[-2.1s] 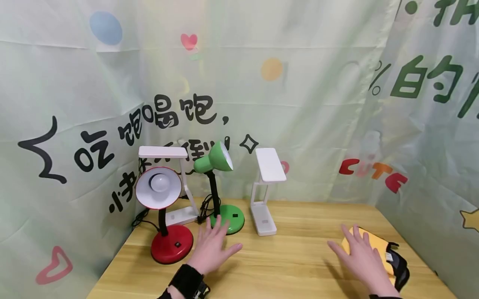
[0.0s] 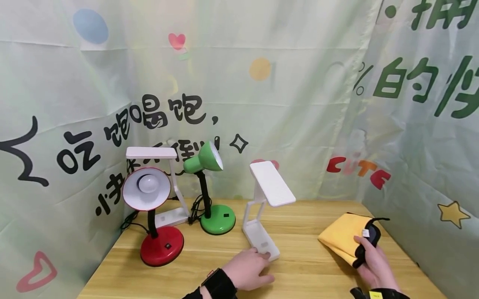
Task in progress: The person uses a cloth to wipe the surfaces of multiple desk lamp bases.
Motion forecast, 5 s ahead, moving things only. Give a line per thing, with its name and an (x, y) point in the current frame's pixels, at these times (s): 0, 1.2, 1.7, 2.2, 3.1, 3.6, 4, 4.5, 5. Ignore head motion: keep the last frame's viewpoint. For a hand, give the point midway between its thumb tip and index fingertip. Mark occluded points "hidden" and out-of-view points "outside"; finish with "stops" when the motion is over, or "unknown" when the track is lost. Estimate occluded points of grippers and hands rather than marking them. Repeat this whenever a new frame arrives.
white folding desk lamp: (260, 199) (252, 204) stops
yellow and black cloth: (349, 238) hidden (287, 237) (267, 261) (253, 242) (265, 261) (262, 261) (252, 245) (254, 247)
left hand: (282, 277) (256, 210) stops

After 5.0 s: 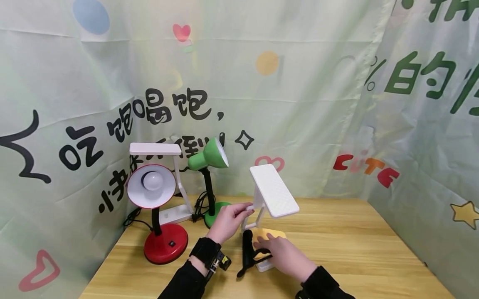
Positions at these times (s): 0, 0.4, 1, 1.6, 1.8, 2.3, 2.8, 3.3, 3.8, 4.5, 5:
yellow and black cloth: (260, 246) (272, 261) (258, 245) (262, 249) (267, 257) (267, 259) (257, 240) (263, 251) (268, 259) (258, 239) (264, 251)
right hand: (271, 251) (283, 272) (270, 250) (273, 254) (279, 265) (277, 265) (263, 243) (272, 257) (279, 264) (265, 243) (272, 259)

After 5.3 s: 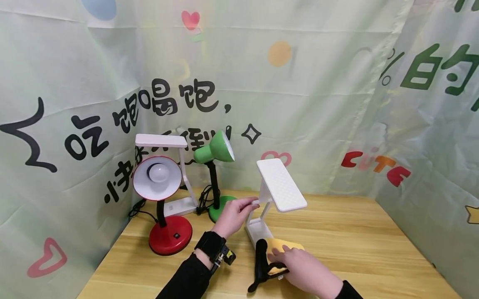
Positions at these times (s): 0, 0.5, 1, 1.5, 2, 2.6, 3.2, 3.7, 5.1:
yellow and black cloth: (275, 256) (267, 245) (263, 234) (277, 258) (300, 235) (279, 230) (289, 245) (293, 249) (296, 250)
right hand: (284, 267) (273, 250) (271, 239) (288, 265) (309, 232) (283, 220) (293, 241) (294, 243) (298, 245)

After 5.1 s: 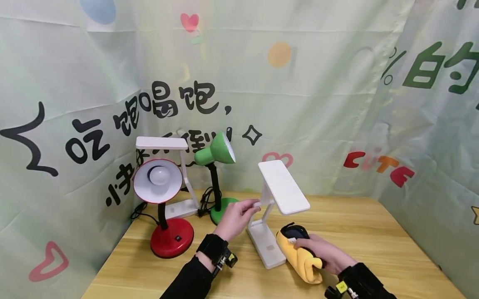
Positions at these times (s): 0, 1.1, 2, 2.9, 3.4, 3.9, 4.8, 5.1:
yellow and black cloth: (298, 252) (294, 247) (281, 234) (301, 266) (279, 267) (272, 268) (279, 266) (261, 271)
right hand: (300, 247) (300, 241) (283, 224) (303, 261) (288, 277) (287, 279) (294, 274) (279, 281)

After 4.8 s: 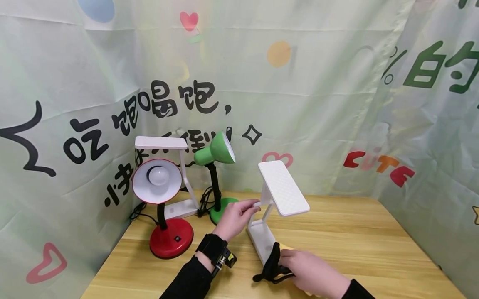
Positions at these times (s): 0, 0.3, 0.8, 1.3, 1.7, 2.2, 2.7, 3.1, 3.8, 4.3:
yellow and black cloth: (279, 267) (262, 271) (281, 268) (285, 262) (262, 272) (278, 269) (283, 243) (271, 250) (264, 229) (268, 241)
right hand: (295, 274) (279, 282) (298, 274) (301, 270) (282, 281) (296, 274) (296, 251) (275, 271) (262, 246) (271, 265)

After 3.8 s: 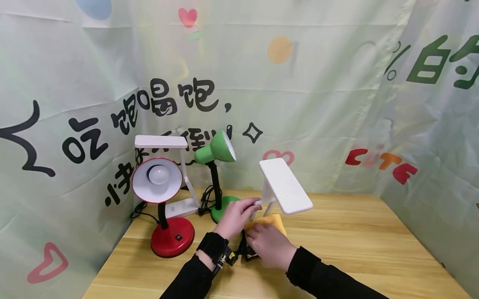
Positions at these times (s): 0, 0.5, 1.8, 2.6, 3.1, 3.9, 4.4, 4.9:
yellow and black cloth: (265, 228) (270, 240) (266, 225) (276, 245) (267, 225) (279, 247) (272, 229) (272, 230)
right hand: (263, 245) (273, 263) (265, 247) (275, 268) (262, 243) (279, 276) (264, 250) (266, 251)

